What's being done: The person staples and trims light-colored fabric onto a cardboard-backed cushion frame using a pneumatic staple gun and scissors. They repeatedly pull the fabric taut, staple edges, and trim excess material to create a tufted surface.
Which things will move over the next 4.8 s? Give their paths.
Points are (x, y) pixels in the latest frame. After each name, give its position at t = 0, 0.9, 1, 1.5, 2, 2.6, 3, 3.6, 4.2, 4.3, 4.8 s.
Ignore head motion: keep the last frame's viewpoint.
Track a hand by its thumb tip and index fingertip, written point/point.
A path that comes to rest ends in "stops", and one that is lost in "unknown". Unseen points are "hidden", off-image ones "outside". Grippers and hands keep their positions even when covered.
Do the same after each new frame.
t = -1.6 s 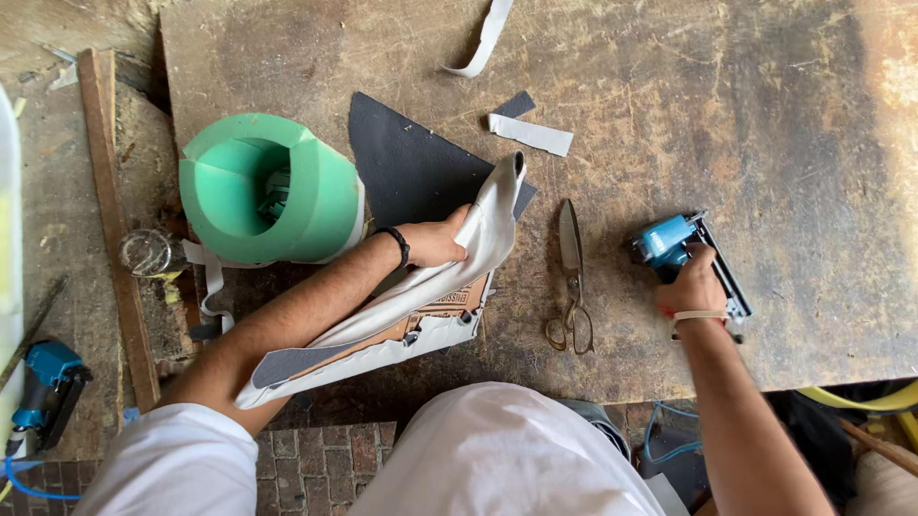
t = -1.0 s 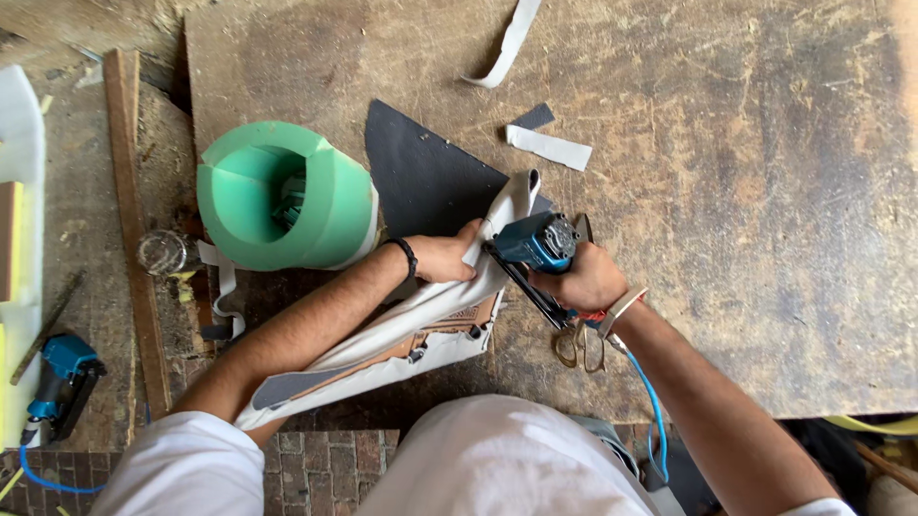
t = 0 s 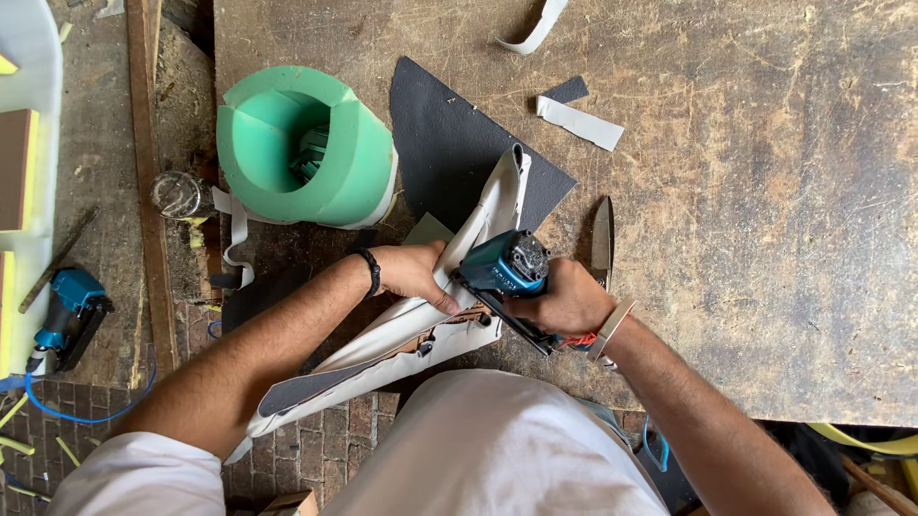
blue pneumatic staple gun: (514, 282) (717, 296) stops
triangular board covered in light fabric: (416, 327) (460, 299) (465, 300) (473, 304) (494, 314) (489, 281) (494, 275) (505, 277) (476, 302) (479, 300) (455, 317)
large brass-handled scissors: (602, 265) (602, 265) (602, 265) (613, 285) (601, 288) stops
left hand: (452, 318)/(447, 265) (436, 304)/(415, 270) (445, 286)/(423, 254) (456, 261)/(451, 258) (482, 291)/(480, 280) (479, 279)/(475, 227) (481, 254)/(481, 244) (492, 278)/(499, 278) (520, 254)/(518, 213) (519, 257)/(516, 214) (472, 264)/(492, 260)
right hand: (508, 310)/(520, 309) (616, 304)/(627, 287) (592, 314)/(609, 291) (596, 320)/(621, 291) (544, 289)/(576, 242) (494, 256)/(549, 196) (498, 241)/(559, 181) (528, 269)/(515, 279) (518, 263)/(509, 269) (515, 262)/(510, 273) (491, 296)/(489, 309)

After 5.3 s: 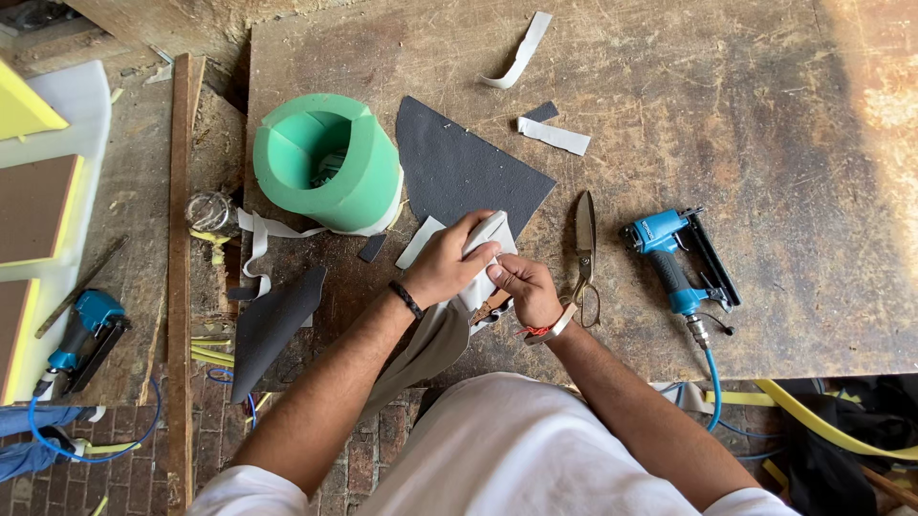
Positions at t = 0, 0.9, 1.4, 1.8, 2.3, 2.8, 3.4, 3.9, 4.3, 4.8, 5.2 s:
blue pneumatic staple gun: (681, 259) (562, 278) (544, 273) (674, 273) (676, 289) (676, 289) (676, 289) (676, 289) (676, 289) (676, 289) (694, 297)
triangular board covered in light fabric: (466, 294) (467, 281) (467, 285) (472, 281) (479, 273) (477, 301) (459, 326) (451, 312) (441, 330) (456, 336) (463, 337)
left hand: (496, 247)/(491, 209) (495, 230)/(471, 200) (491, 232)/(467, 204) (484, 228)/(458, 201) (495, 236)/(472, 205) (488, 270)/(467, 225) (452, 233)/(489, 232) (457, 225)/(468, 212) (456, 245)/(462, 239) (475, 254)/(463, 246) (483, 255)/(465, 239)
right hand: (493, 267)/(489, 282) (562, 313)/(569, 290) (540, 304)/(554, 300) (650, 281)/(665, 247) (581, 404)/(598, 425) (535, 356)/(544, 331) (491, 261)/(488, 257) (474, 248)/(480, 243) (468, 254)/(466, 258) (601, 274)/(625, 260) (666, 324)/(718, 291)

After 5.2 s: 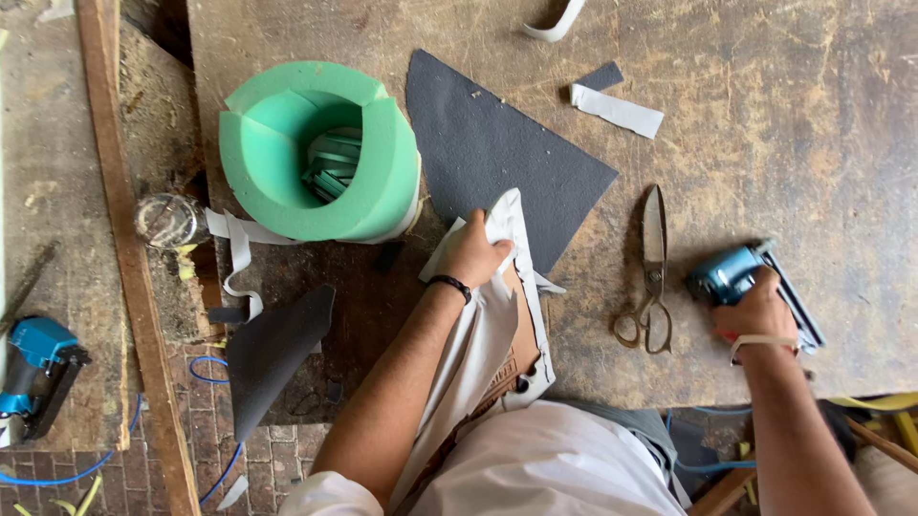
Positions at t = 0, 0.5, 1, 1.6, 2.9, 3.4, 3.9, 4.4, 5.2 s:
blue pneumatic staple gun: (749, 290) (568, 241) (572, 193) (573, 199) (573, 199) (573, 199) (583, 188) (557, 204) (440, 284)
triangular board covered in light fabric: (488, 337) (489, 340) (477, 339) (461, 382) (470, 391) (469, 391) (478, 381) (481, 372) (484, 384)
left hand: (508, 243)/(484, 220) (511, 244)/(485, 223) (487, 242)/(457, 230) (441, 277)/(418, 276) (433, 299)/(426, 286) (435, 285)/(440, 291) (448, 298)/(430, 306) (450, 295)/(424, 302) (447, 314)/(454, 308)
right hand: (704, 309)/(763, 273) (556, 259)/(570, 252) (562, 223)/(589, 197) (428, 290)/(428, 309) (429, 300)/(432, 268) (430, 286)/(434, 291) (572, 226)/(584, 187) (553, 221)/(573, 214) (481, 282)/(492, 276)

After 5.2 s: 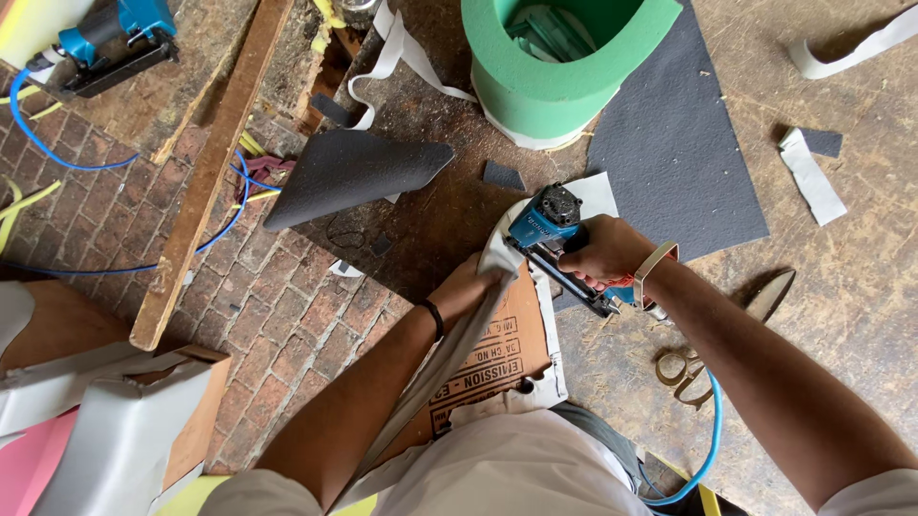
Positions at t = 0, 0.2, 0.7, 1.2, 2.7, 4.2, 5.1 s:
blue pneumatic staple gun: (559, 244) (555, 247) (548, 266) (768, 316) (782, 376) stops
triangular board covered in light fabric: (488, 351) (488, 348) (492, 350) (496, 333) (534, 299) (447, 284) (446, 271)
left hand: (500, 272)/(504, 272) (507, 275)/(497, 265) (519, 292)/(492, 269) (462, 330)/(473, 305) (391, 248)/(419, 244) (585, 359)/(596, 344) (591, 371)/(588, 339)
right hand: (565, 266)/(577, 268) (560, 276)/(570, 276) (560, 293)/(575, 283) (735, 332)/(758, 314) (556, 283)/(558, 264) (608, 366)/(589, 359) (576, 371)/(566, 380)

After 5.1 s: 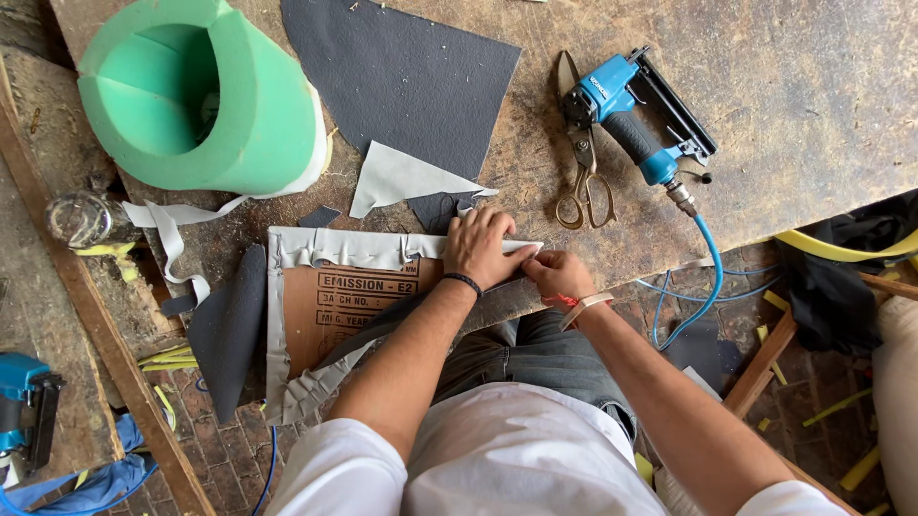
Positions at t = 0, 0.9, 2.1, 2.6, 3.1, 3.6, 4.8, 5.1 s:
blue pneumatic staple gun: (640, 118) (642, 104) (573, 280) (570, 275) (703, 162) (688, 161) (688, 161) (703, 159)
triangular board covered in light fabric: (359, 298) (361, 305) (364, 301) (360, 302) (430, 253) (434, 185) (446, 286) (438, 306)
left hand: (531, 250)/(508, 231) (524, 235)/(524, 234) (537, 229)/(526, 228) (504, 264)/(498, 254) (481, 154)/(453, 166) (388, 90)/(399, 104) (453, 161)/(444, 177) (467, 186)/(453, 194)
right hand: (524, 261)/(526, 274) (624, 158)/(653, 93) (568, 308)/(583, 312) (565, 305)/(580, 305) (674, 198)/(724, 151) (487, 104)/(472, 149) (617, 173)/(647, 140) (682, 206)/(730, 158)

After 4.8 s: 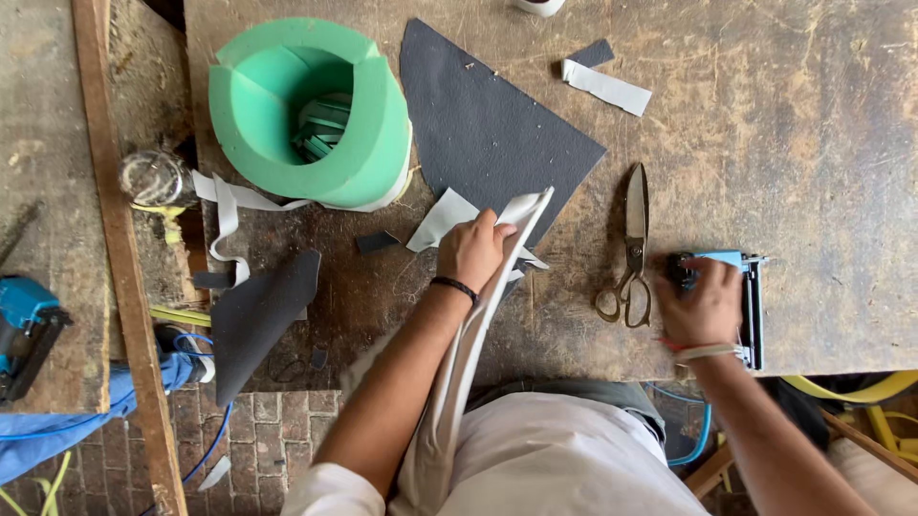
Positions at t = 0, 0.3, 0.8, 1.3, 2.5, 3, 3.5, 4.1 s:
blue pneumatic staple gun: (721, 294) (725, 292) (581, 257) (589, 262) (546, 305) (523, 328) (700, 285) (710, 238)
triangular board covered in light fabric: (466, 337) (453, 353) (445, 362) (434, 357) (441, 347) (439, 348) (430, 347) (410, 315)
left hand: (506, 226)/(492, 237) (511, 252)/(495, 254) (505, 236)/(487, 240) (531, 263)/(522, 268) (524, 248)/(509, 255) (525, 248)/(510, 255) (489, 330)/(468, 290) (397, 349)/(402, 344)
right hand: (650, 284)/(684, 264) (693, 323)/(746, 295) (587, 286)/(592, 276) (596, 286)/(608, 287) (557, 330)/(567, 329) (545, 353)/(548, 343) (671, 308)/(696, 299) (676, 249)/(699, 212)

